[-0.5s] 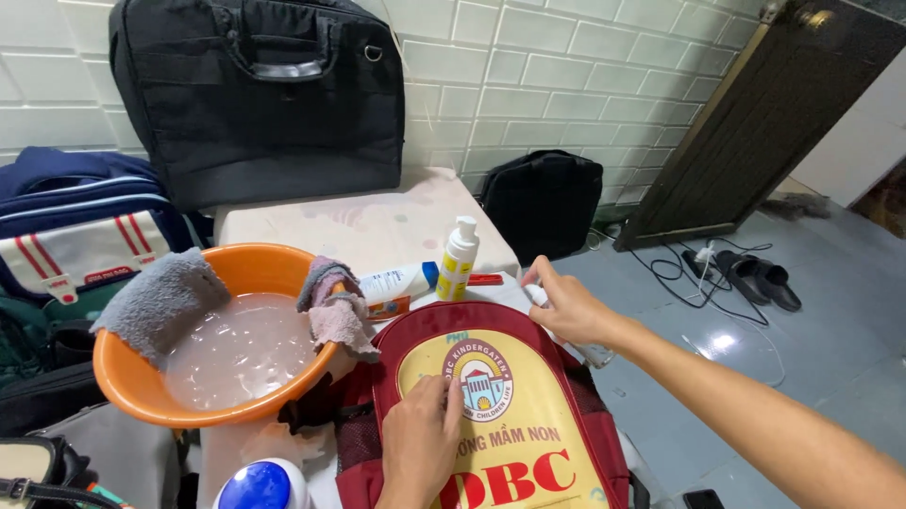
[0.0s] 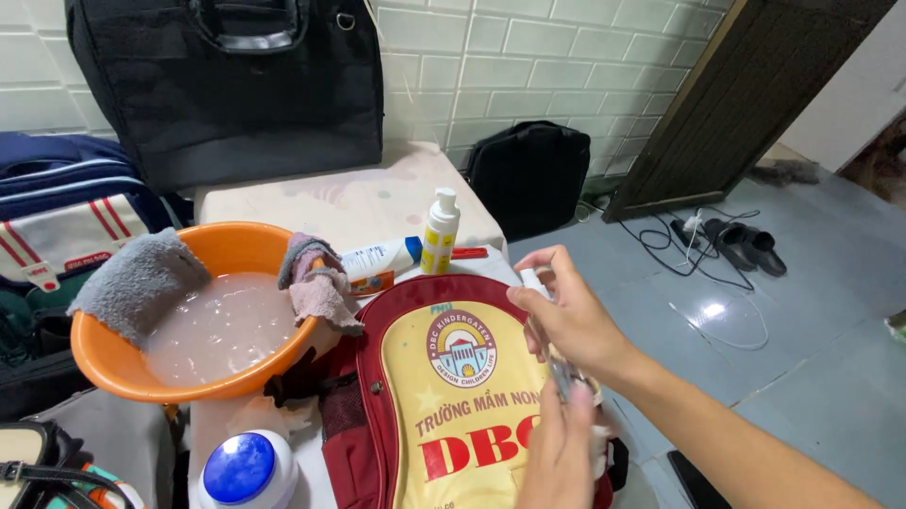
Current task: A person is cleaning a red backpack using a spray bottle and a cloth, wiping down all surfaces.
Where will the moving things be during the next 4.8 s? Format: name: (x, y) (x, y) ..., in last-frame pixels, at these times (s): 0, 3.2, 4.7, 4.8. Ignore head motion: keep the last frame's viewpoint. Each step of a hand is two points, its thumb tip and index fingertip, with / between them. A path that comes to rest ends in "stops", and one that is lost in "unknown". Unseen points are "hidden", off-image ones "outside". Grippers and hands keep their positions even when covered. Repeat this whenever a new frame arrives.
small clear spray bottle: (552, 339) (494, 248) (484, 249) (484, 249)
small white wiping cloth: (595, 431) (409, 438) (422, 290) (385, 299)
left hand: (564, 392)/(574, 378) (408, 439)/(395, 439) (389, 441)/(383, 414) (391, 444)/(384, 413)
right hand: (516, 294)/(519, 268) (475, 243)/(514, 202) (422, 295)/(422, 291) (383, 303)/(383, 302)

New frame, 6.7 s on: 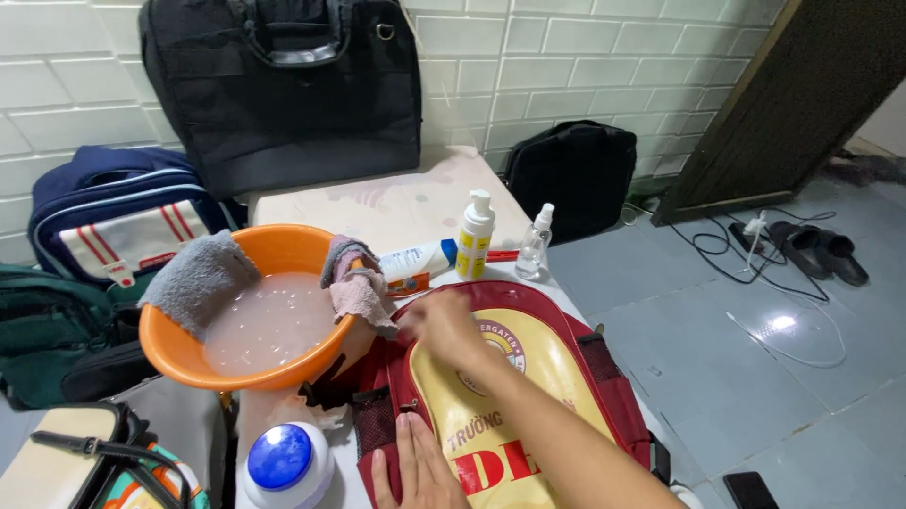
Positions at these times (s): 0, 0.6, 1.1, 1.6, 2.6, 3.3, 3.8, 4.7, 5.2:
small white wiping cloth: (405, 324) (439, 287) (389, 392) (420, 290) (473, 293) (444, 304) (512, 299) stops
left hand: (429, 456)/(420, 420) (438, 460)/(427, 421) (434, 462)/(419, 421) (432, 468)/(420, 419) (434, 455)/(426, 423) (431, 454)/(423, 422) (432, 459)/(416, 423) (435, 452)/(420, 423) (528, 352)/(481, 319)
right hand: (413, 325)/(410, 322) (444, 298)/(446, 292) (397, 407)/(394, 403) (425, 290)/(414, 287) (470, 296)/(467, 290) (446, 307)/(445, 300) (524, 299)/(510, 304) (546, 325)/(539, 326) (515, 302)/(507, 301)

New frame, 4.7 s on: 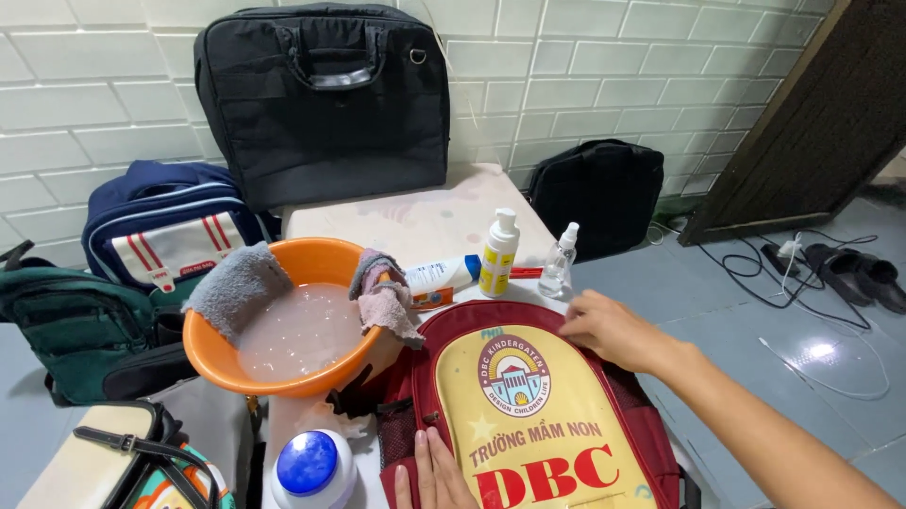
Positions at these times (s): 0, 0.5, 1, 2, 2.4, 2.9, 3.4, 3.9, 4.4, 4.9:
small white wiping cloth: (532, 314) (531, 315) (558, 317) hidden hidden hidden outside (664, 438) (647, 434) (671, 464)
left hand: (456, 464)/(442, 434) (551, 366)/(504, 332) (543, 365)/(500, 335) (544, 369)/(504, 338) (540, 371)/(504, 340) (538, 375)/(500, 344) (542, 374)/(508, 343) (609, 391)/(594, 351) (604, 396)/(589, 355) (648, 444)/(657, 448)
right hand: (569, 340)/(562, 340) (538, 316)/(530, 315) (565, 322)/(564, 318) (645, 450)/(645, 451) (637, 423)/(629, 421) (614, 385)/(608, 384) outside (673, 452)/(665, 444) (656, 449)/(647, 434) (698, 467)/(670, 447)

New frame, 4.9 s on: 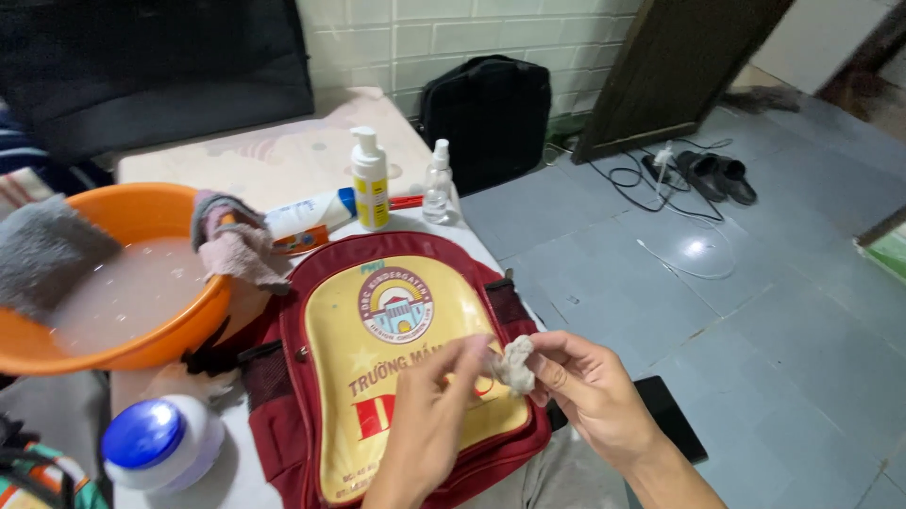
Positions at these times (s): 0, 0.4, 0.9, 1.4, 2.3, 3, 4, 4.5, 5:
small white wiping cloth: (512, 365) (456, 383) (405, 409) (363, 474) (270, 330) (288, 367) (317, 502) (269, 377) (315, 492)
left hand: (484, 351)/(502, 353) (447, 403)/(444, 379) (336, 393)/(361, 392) (331, 424)/(335, 420) (314, 451)/(307, 453) (305, 457)/(293, 457) outside/(277, 458) outside/(243, 435) outside/(248, 427)
right hand: (537, 363)/(516, 349) (487, 391)/(468, 345) (461, 405)/(442, 399) (394, 451)/(379, 409) (264, 373)/(248, 352) (235, 427)/(263, 379) outside (292, 397)/(276, 379) outside

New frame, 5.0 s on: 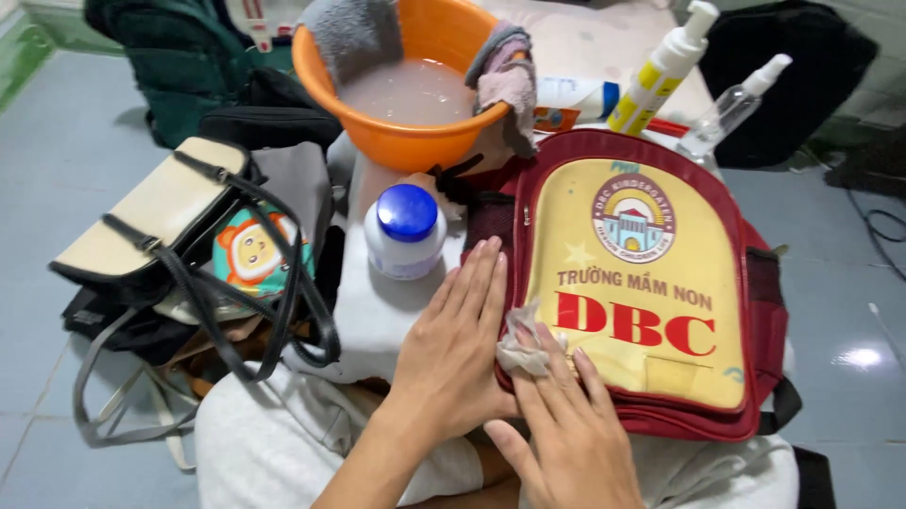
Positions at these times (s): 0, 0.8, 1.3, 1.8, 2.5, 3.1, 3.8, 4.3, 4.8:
small white wiping cloth: (527, 346) (552, 412) (569, 394) (599, 399) (658, 410) (730, 429) (579, 394) (559, 409) (733, 301)
left hand: (532, 388)/(501, 256) (509, 392)/(523, 272) (494, 376)/(521, 278) (506, 380)/(523, 271) (526, 407)/(518, 264) (534, 402)/(513, 261) (536, 380)/(530, 271) (527, 377)/(522, 265) (501, 347)/(509, 266)
right hand: (488, 426)/(512, 362) (552, 465)/(542, 411) (564, 455)/(554, 402) (596, 464)/(582, 406) (648, 469)/(636, 420) (752, 474)/(725, 446) (575, 458)/(574, 399) (546, 428)/(547, 411) (690, 356)/(682, 301)

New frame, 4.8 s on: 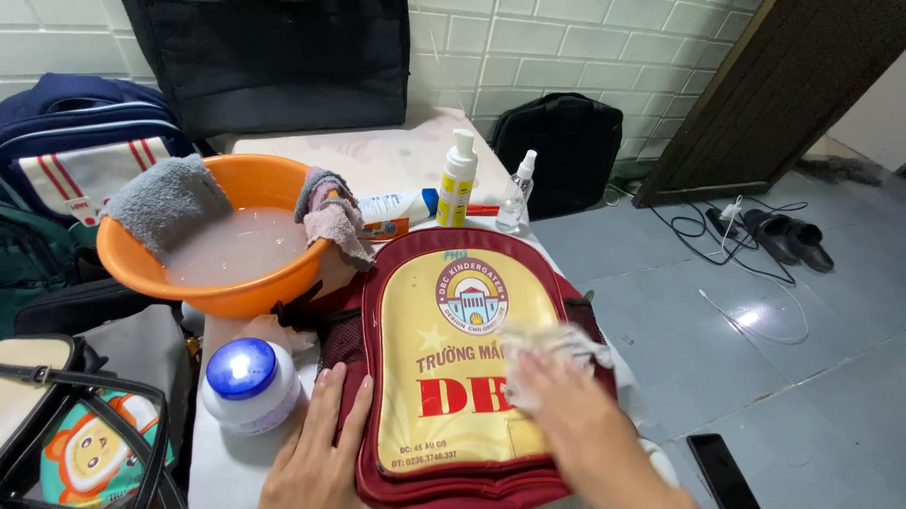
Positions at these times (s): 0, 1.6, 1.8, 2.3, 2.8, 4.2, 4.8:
small white wiping cloth: (549, 356) hidden (513, 303) (484, 427) (443, 376) (470, 302) (534, 309)
left hand: (386, 463)/(365, 381) (355, 435)/(363, 386) (349, 434)/(361, 383) (353, 451)/(360, 389) (362, 460)/(363, 387) (389, 479)/(360, 387) (398, 477)/(359, 388)

